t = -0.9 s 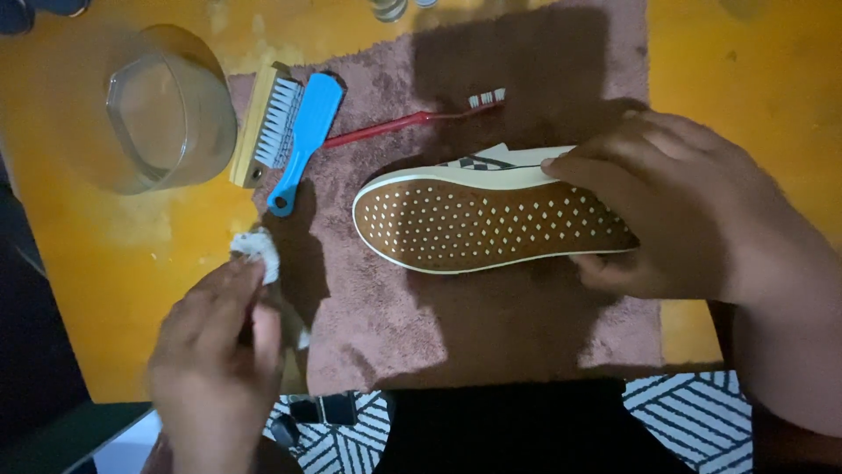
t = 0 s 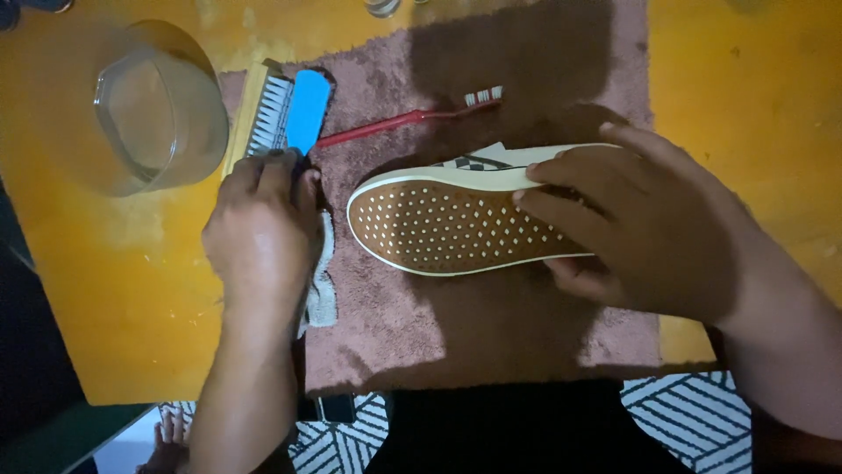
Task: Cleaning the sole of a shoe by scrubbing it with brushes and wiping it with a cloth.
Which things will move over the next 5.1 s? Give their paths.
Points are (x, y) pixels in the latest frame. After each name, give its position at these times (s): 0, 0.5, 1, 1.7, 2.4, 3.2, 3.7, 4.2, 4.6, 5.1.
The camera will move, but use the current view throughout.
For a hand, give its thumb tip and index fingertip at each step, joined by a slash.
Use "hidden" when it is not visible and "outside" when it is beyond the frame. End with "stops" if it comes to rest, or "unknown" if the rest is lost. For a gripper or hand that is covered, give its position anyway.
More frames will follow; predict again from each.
blue plastic scrub brush: (300, 132) (286, 141) (403, 249) (457, 242) (441, 250) (428, 263) (435, 281) (382, 235) (380, 223) (353, 223)
left hand: (306, 176)/(294, 152) (285, 180)/(273, 159) (399, 277)/(399, 218) (425, 274)/(417, 241) (423, 283)/(414, 243) (429, 295)/(405, 255) (435, 314)/(416, 275) (387, 260)/(358, 225) (385, 254)/(357, 216) (359, 246)/(327, 206)
right hand: (548, 249)/(529, 203) (546, 249)/(532, 187) stops

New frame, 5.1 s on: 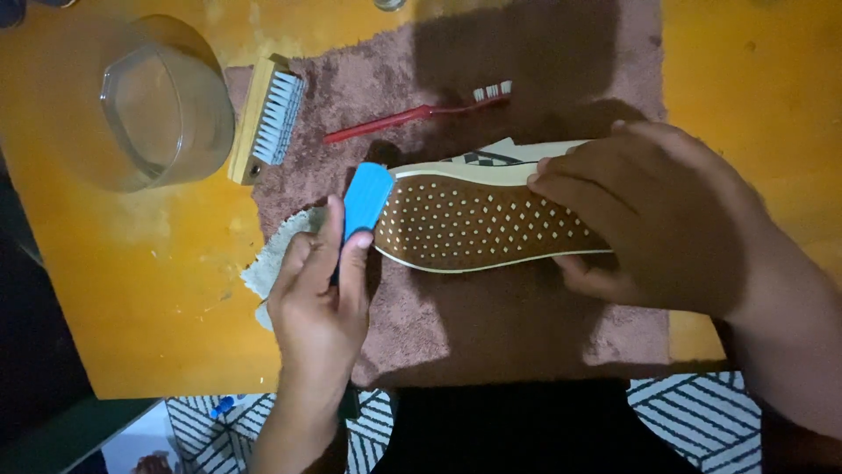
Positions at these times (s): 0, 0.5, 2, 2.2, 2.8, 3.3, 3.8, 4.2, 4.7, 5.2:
blue plastic scrub brush: (359, 221) (408, 233) (263, 216) stops
light grey cloth: (271, 261) (271, 261) (271, 261) (271, 261) (325, 268) (458, 221) (390, 241) (431, 242) (374, 218) (317, 306)
checkered sneaker with brown sole: (507, 208) (508, 209) (525, 215) (524, 215) (521, 213) (520, 211) (519, 210) (518, 212) (522, 209) (515, 209)
left hand: (365, 244)/(333, 203) (397, 257)/(379, 226) (246, 243)/(250, 230) (309, 276)/(268, 236) (325, 288)/(325, 248) (467, 271)/(495, 227) (388, 273)/(400, 223) (431, 239)/(448, 259) (383, 256)/(383, 205) (278, 292)/(298, 261)
right hand: (556, 245)/(540, 182) (557, 250)/(541, 181) (577, 271)/(562, 169) (572, 268)/(560, 174) (544, 262)/(542, 176) (544, 267)/(544, 170) (548, 265)/(545, 172) (547, 264)/(539, 173) (553, 268)/(548, 170) (554, 270)/(542, 167)

